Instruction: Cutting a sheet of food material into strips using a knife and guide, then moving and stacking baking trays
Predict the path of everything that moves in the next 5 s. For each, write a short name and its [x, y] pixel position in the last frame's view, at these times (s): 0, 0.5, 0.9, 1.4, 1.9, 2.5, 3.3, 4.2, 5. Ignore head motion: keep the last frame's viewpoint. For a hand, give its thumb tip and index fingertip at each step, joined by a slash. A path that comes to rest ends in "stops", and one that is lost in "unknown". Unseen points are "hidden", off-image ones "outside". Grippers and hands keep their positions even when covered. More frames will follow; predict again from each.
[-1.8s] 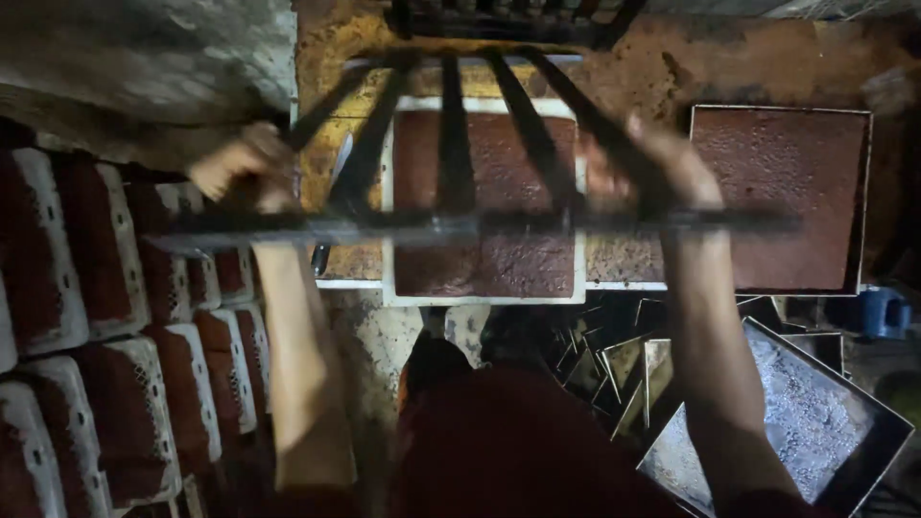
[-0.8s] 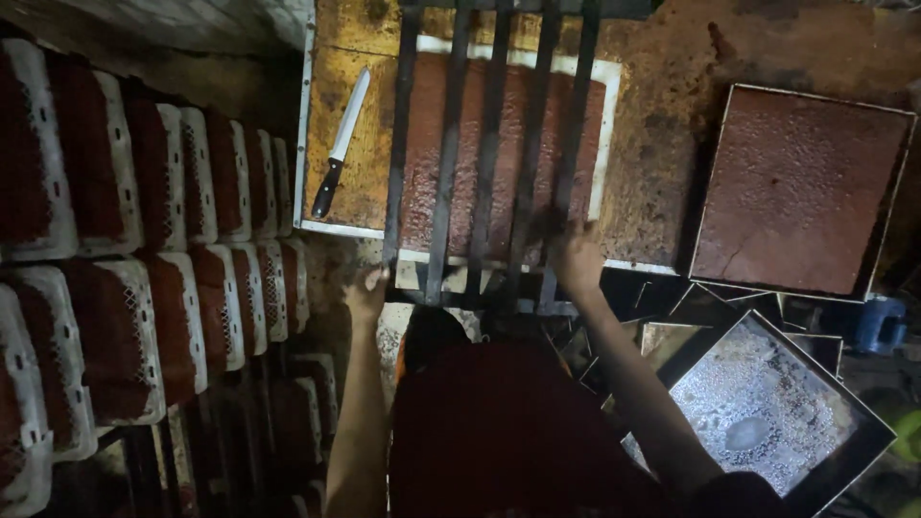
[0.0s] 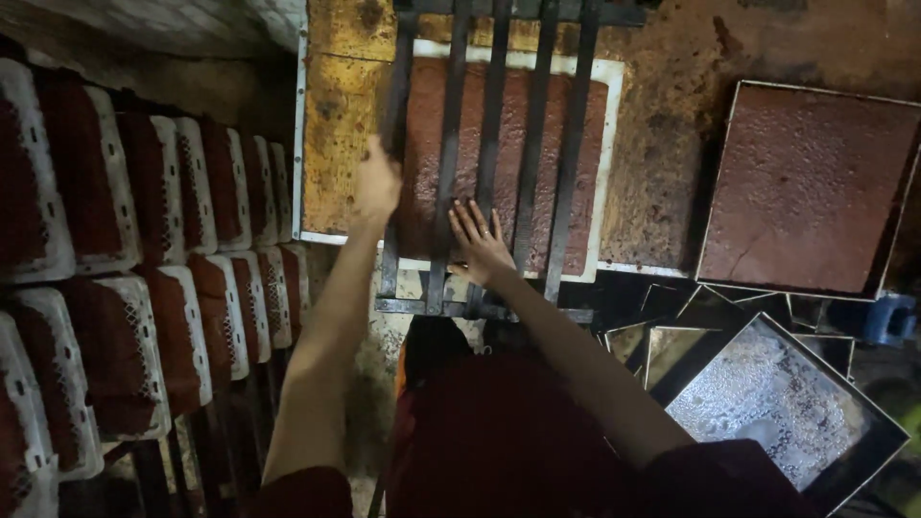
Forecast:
long knife with black handle: [377, 155] [444, 93] [443, 140] [420, 309] [420, 315] [473, 106] [460, 282] [447, 317] [499, 153]
left hand: [394, 161]/[381, 144] [446, 103]/[443, 100] [445, 140]/[433, 145] [422, 318]/[407, 317] [413, 335]/[404, 333] [470, 122]/[458, 116] [452, 292]/[443, 294] [447, 347]/[431, 340] [509, 161]/[497, 153]
right hand: [451, 269]/[448, 210] [453, 263]/[455, 205] [455, 263]/[454, 209] [449, 262]/[446, 210] [446, 260]/[445, 211] [481, 266]/[489, 201] [480, 263]/[480, 207] [484, 263]/[490, 204] [527, 259]/[532, 204]

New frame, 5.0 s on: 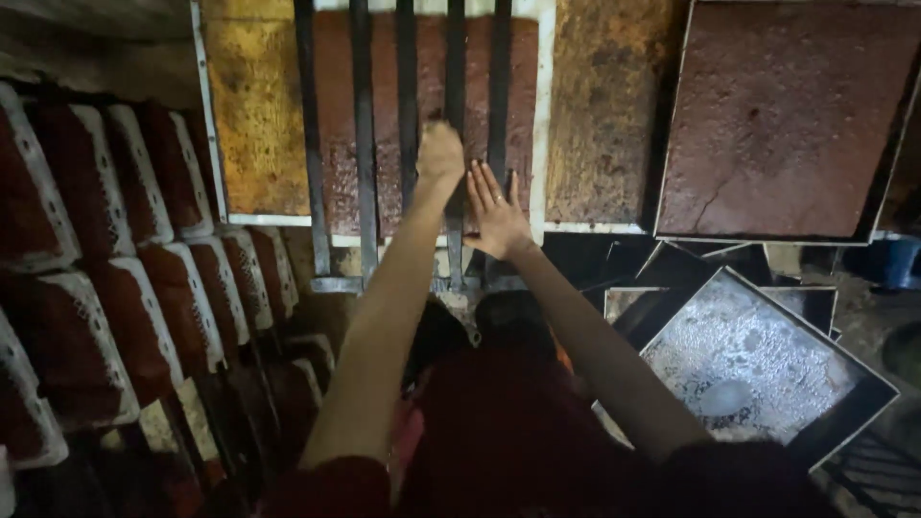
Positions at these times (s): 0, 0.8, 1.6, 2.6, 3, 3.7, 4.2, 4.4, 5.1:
black metal slatted cutting guide: [407, 115] [407, 115] [407, 115] [407, 115] [407, 115] outside outside outside outside
long knife with black handle: [442, 118] [433, 299] [487, 39] [468, 294] [455, 299] [80, 293] [265, 100] [317, 94] [404, 70]
left hand: [452, 125]/[440, 118] [421, 327]/[422, 325] [497, 75]/[496, 74] [464, 331]/[459, 325] [447, 341]/[449, 345] [149, 303]/[114, 300] [274, 138]/[284, 128] [331, 97]/[320, 96] [383, 129]/[383, 133]
right hand: [470, 234]/[466, 173] [457, 244]/[457, 179] [494, 248]/[502, 178] [497, 244]/[499, 181] [497, 248]/[503, 181] [284, 175]/[328, 78] outside [591, 173]/[629, 192] [494, 229]/[518, 220]

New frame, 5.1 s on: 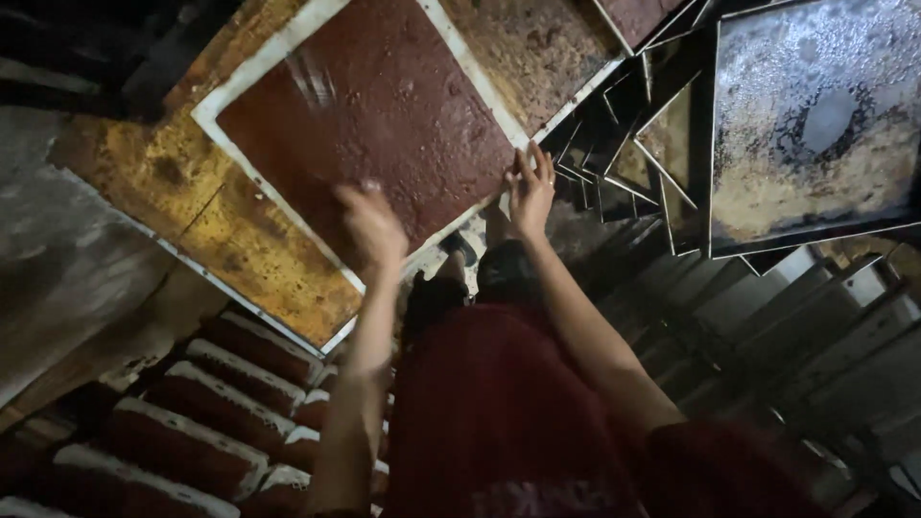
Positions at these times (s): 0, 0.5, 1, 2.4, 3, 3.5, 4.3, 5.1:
long knife with black handle: [331, 137] [503, 162] [506, 166] [479, 207] [486, 120] [472, 164] [459, 207] [459, 224]
left hand: [360, 192]/[362, 194] [501, 190]/[487, 197] [503, 193]/[490, 197] [481, 221]/[466, 220] [490, 147]/[476, 158] [475, 191]/[462, 201] [460, 241]/[442, 247] [452, 256]/[434, 257]
right hand: [505, 176]/[515, 150] [518, 139]/[542, 115] [514, 143]/[539, 114] [512, 147]/[528, 114] [488, 141]/[491, 109] [481, 143]/[494, 111] [479, 147]/[488, 115] [471, 152]/[493, 116]

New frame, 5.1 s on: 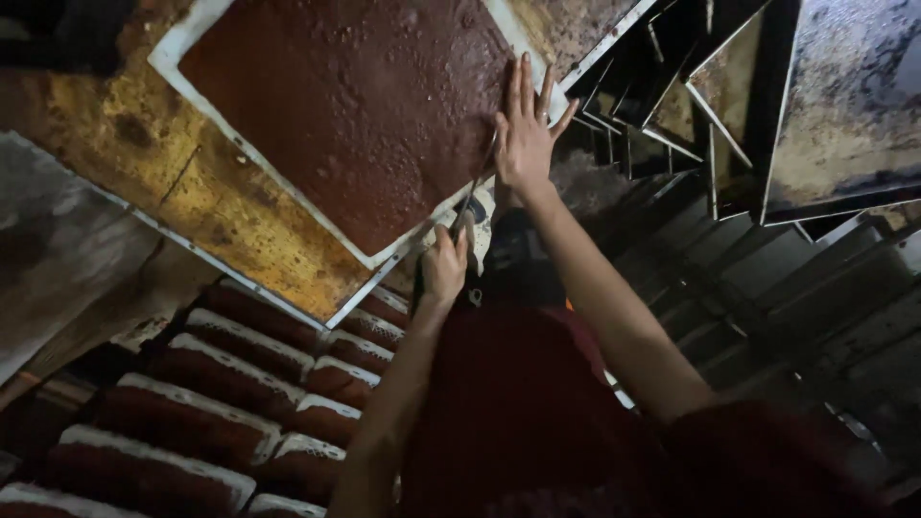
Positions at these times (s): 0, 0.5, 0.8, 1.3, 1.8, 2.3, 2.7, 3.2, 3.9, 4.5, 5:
long knife with black handle: [472, 191] [478, 52] [475, 52] [465, 112] [456, 141] [450, 189] [436, 218] [437, 228] outside [453, 10] [446, 56]
left hand: [465, 228]/[445, 229] [482, 79]/[467, 90] [481, 83]/[465, 97] [465, 141]/[450, 152] [458, 177]/[442, 187] [444, 221]/[431, 229] [435, 249]/[419, 262] [422, 261]/[413, 275] [450, 31]/[431, 40] [451, 36]/[439, 48] [443, 93]/[431, 105]
right hand: [489, 109]/[516, 63] [484, 58]/[488, 10] [481, 59]/[485, 13] [465, 92]/[481, 49] [454, 142]/[469, 100] [455, 142]/[467, 103] [454, 139]/[465, 100] [457, 146]/[468, 105] [451, 11]/outside [454, 5]/outside [440, 51]/[454, 1]

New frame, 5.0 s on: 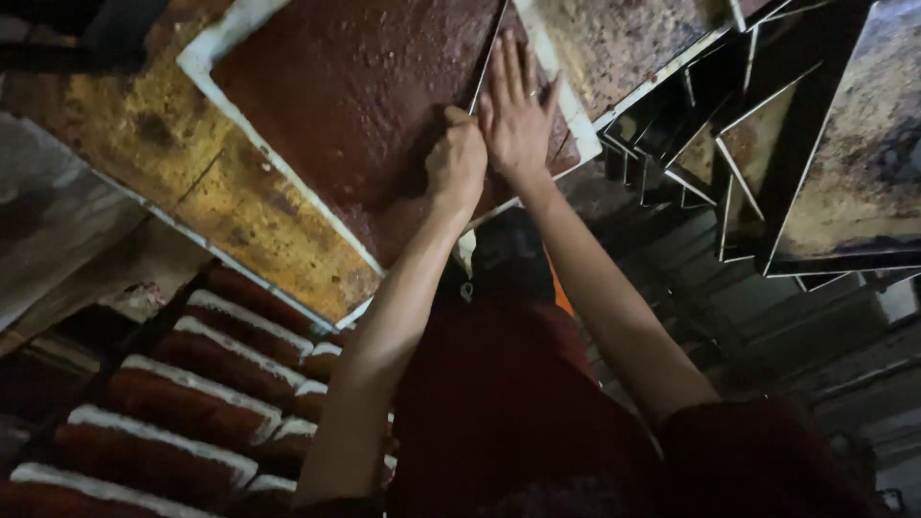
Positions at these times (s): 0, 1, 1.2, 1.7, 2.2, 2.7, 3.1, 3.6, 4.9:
long knife with black handle: [481, 79] [456, 147] [442, 192] [436, 199] [417, 260] [426, 249] [394, 279] outside [454, 36]
left hand: [473, 116]/[460, 126] [446, 179]/[441, 179] [430, 230]/[429, 227] [430, 237]/[420, 242] [411, 283]/[398, 288] [421, 277]/[401, 283] [393, 285]/[368, 279] [468, 13]/[455, 23] [432, 86]/[436, 82]
right hand: [478, 83]/[498, 32] [455, 149]/[472, 108] [454, 149]/[470, 107] [436, 207]/[447, 174] [430, 209]/[444, 176] [437, 210]/[448, 178] [434, 217]/[445, 183] [477, 0]/outside [481, 1]/outside

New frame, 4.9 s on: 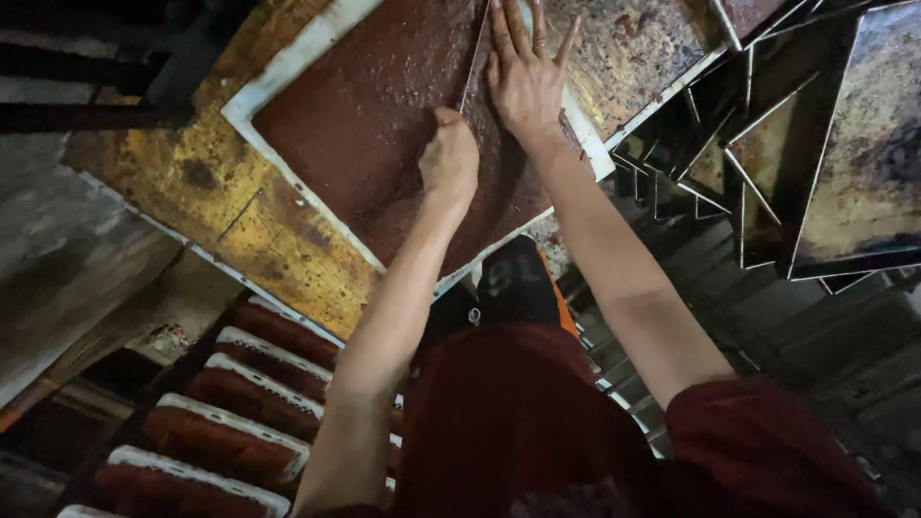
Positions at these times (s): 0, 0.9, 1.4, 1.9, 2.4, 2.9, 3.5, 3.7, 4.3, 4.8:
long knife with black handle: [468, 83] [452, 152] [435, 214] [430, 251] [418, 290] [413, 313] [422, 118] outside [449, 17] [442, 57]
left hand: [449, 129]/[452, 124] [449, 182]/[443, 192] [423, 253]/[416, 252] [416, 286]/[411, 286] [407, 336]/[398, 334] [416, 342]/[390, 343] [426, 157]/[414, 160] [459, 24]/[443, 33] [443, 47]/[432, 62] [434, 103]/[419, 96]
right hand: [491, 51]/outside [451, 169]/[458, 129] [437, 223]/[446, 184] [429, 254]/[435, 221] [429, 257]/[433, 226] [430, 258]/[432, 228] [458, 110]/[473, 63] [471, 10]/outside [464, 6]/outside [444, 63]/[454, 11]

